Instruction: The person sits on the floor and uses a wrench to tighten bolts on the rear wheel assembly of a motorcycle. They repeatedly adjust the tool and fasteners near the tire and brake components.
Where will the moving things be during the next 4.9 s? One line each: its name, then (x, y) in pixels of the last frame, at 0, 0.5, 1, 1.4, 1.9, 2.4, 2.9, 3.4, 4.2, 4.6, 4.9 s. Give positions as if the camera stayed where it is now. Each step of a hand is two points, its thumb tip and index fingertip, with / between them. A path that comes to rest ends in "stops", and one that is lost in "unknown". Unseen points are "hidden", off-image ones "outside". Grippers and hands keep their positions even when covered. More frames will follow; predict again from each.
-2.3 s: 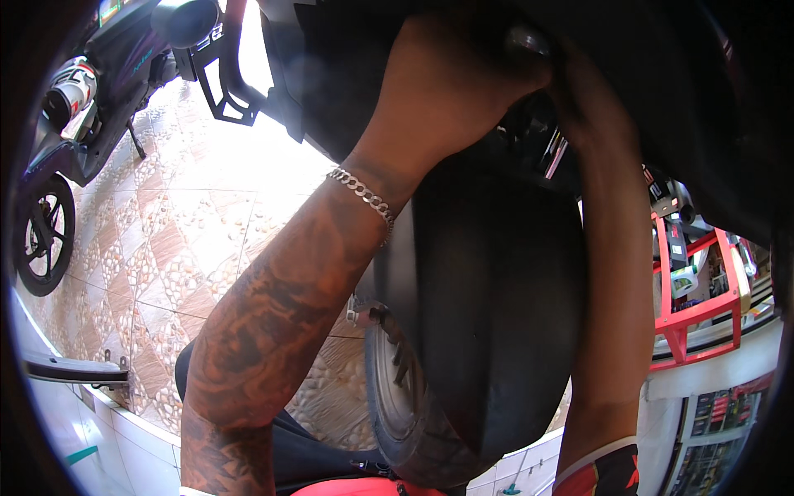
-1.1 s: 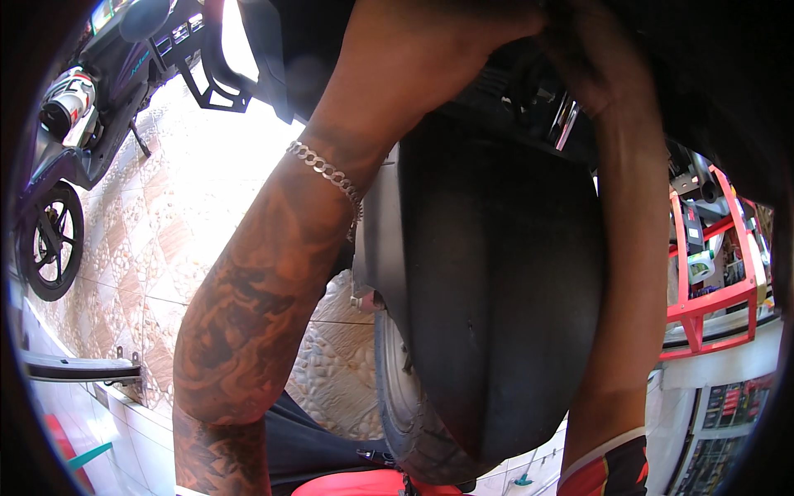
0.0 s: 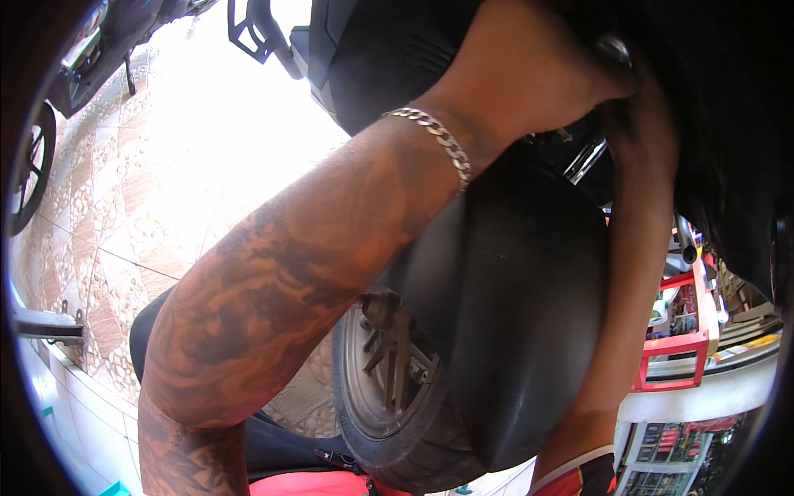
small black LED spotlight with clear lens: (612, 50) (622, 54) (626, 54) (626, 48) (627, 43) (612, 60) (591, 87) (573, 83) (607, 42) (612, 46) (614, 48)
left hand: (628, 76)/(609, 35) (624, 69)/(610, 36) (624, 59)/(615, 36) (622, 55)/(616, 39) (622, 56)/(620, 45) (626, 99)/(616, 89) (498, 73)/(513, 46) (502, 58)/(510, 38) (531, 25)/(542, 16) (538, 35)/(539, 24) (547, 23)/(536, 17)
right hand: (630, 48)/(610, 32) (638, 47)/(627, 31) (625, 55)/(621, 25) (618, 57)/(631, 31) (579, 73)/(620, 38) (577, 86)/(596, 57) (582, 118)/(581, 65) (653, 126)/(625, 70) (622, 62)/(608, 46) (633, 60)/(622, 48) (638, 64)/(626, 51)

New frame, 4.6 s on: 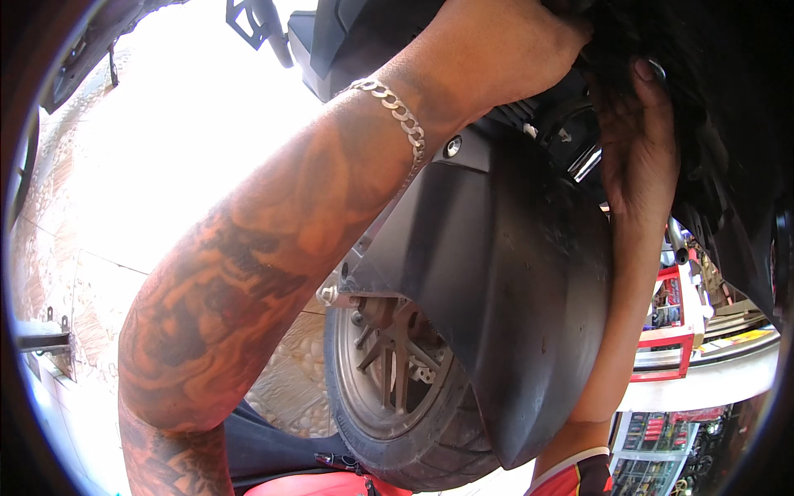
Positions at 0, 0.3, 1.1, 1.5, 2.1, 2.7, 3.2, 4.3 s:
small black LED spotlight with clear lens: (627, 57) (629, 59) (627, 54) (626, 57) (621, 55) (626, 54) (615, 54) (523, 90)
left hand: (557, 40)/(557, 28) (569, 30)/(554, 21) (587, 42)/(563, 19) (588, 41)/(563, 8) (571, 46)/(548, 33) (584, 43)/(558, 30) (568, 42)/(547, 28) (523, 33)/(514, 17)
right hand: (646, 73)/(632, 58) (650, 77)/(636, 62) (636, 70)/(631, 54) (633, 72)/(627, 51) (625, 67)/(622, 51) (623, 61)/(609, 55) (613, 68)/(614, 46) (455, 137)/(563, 51)

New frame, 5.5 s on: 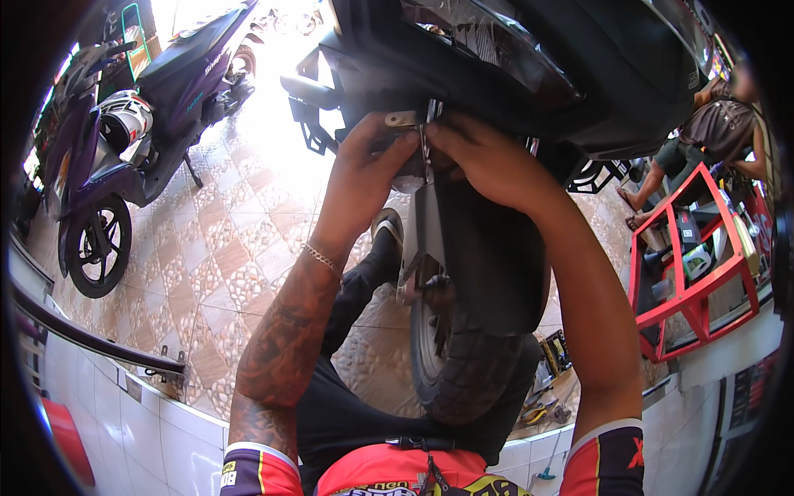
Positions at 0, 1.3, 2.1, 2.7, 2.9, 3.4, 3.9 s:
small black LED spotlight with clear lens: (407, 164) (512, 78) (489, 95) (495, 102) (494, 103) (463, 137) (404, 159)
small silver metal mounting bracket: (404, 120) hidden hidden hidden hidden (433, 92) (407, 132)
left hand: (414, 138)/(415, 125) (489, 76)/(484, 72) (477, 97)/(457, 84) (476, 101)/(476, 104) (471, 100)/(470, 94) (448, 133)/(448, 106) (410, 153)/(411, 132)
right hand: (432, 131)/(433, 142) (514, 65)/(500, 60) (497, 76)/(477, 66) (511, 76)/(496, 65) (513, 79)/(497, 68) (475, 106)/(470, 101) (422, 147)/(422, 134)

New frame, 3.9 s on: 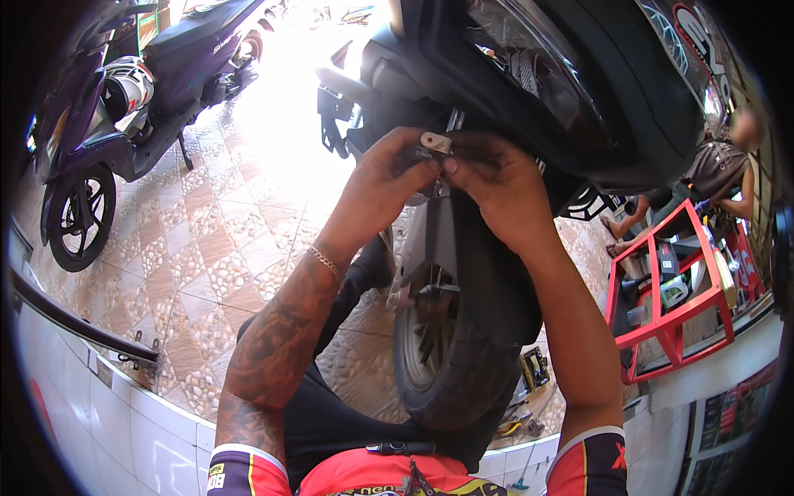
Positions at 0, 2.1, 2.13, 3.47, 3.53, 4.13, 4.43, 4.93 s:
small black LED spotlight with clear lens: (428, 169) (417, 205) (419, 207) (429, 200) (428, 199) (430, 200) (425, 198) (433, 201)
small silver metal mounting bracket: (435, 143) (408, 178) (411, 179) (420, 184) (418, 182) (420, 182) (415, 180) (425, 185)
left hand: (435, 164)/(438, 143) (415, 189)/(418, 171) (416, 190)/(419, 172) (427, 182)/(421, 166) (425, 182)/(418, 164) (423, 183)/(422, 162) (418, 182)/(417, 160) (426, 185)/(423, 164)
right hand: (449, 160)/(448, 147) (442, 184)/(443, 171) (442, 183)/(445, 174) (442, 173)/(444, 179) (441, 170)/(443, 177) (439, 156)/(443, 177) (434, 164)/(438, 171) (443, 165)/(445, 172)

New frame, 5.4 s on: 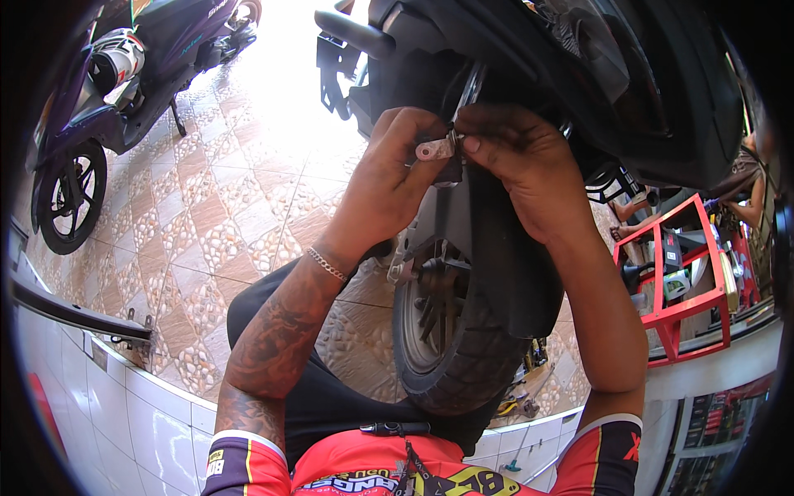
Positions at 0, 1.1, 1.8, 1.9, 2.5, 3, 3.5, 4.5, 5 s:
right hand: (471, 136)/(466, 112) (464, 137)/(463, 134) (468, 140)/(467, 122) (468, 133)/(468, 122) (465, 152)/(465, 136) (467, 153)/(467, 136) (472, 150)/(472, 135) (480, 151)/(473, 132) (477, 156)/(475, 140)

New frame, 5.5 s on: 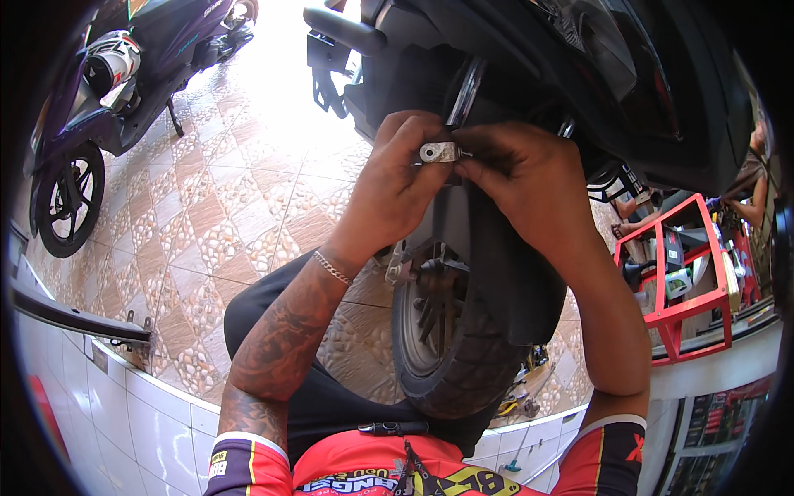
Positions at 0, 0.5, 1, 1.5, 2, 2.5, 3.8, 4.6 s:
small black LED spotlight with clear lens: (453, 172) (453, 172) (454, 173) (455, 174) (442, 174) (436, 169) (432, 150) hidden
small silver metal mounting bracket: (438, 153) (439, 152) (442, 153) (443, 156) (447, 160) (444, 161) (580, 297) hidden
left hand: (442, 161)/(442, 135) (442, 160)/(442, 135) (444, 164)/(443, 134) (444, 165)/(442, 134) (446, 167)/(446, 139) (444, 166)/(444, 140) (421, 144)/(419, 140) (379, 125)/(385, 92)
right hand: (468, 165)/(464, 141) (469, 162)/(470, 145) (469, 166)/(469, 149) (473, 156)/(466, 146) (474, 162)/(463, 140) (469, 182)/(465, 154) (579, 307)/(578, 295) (477, 398)/(481, 397)

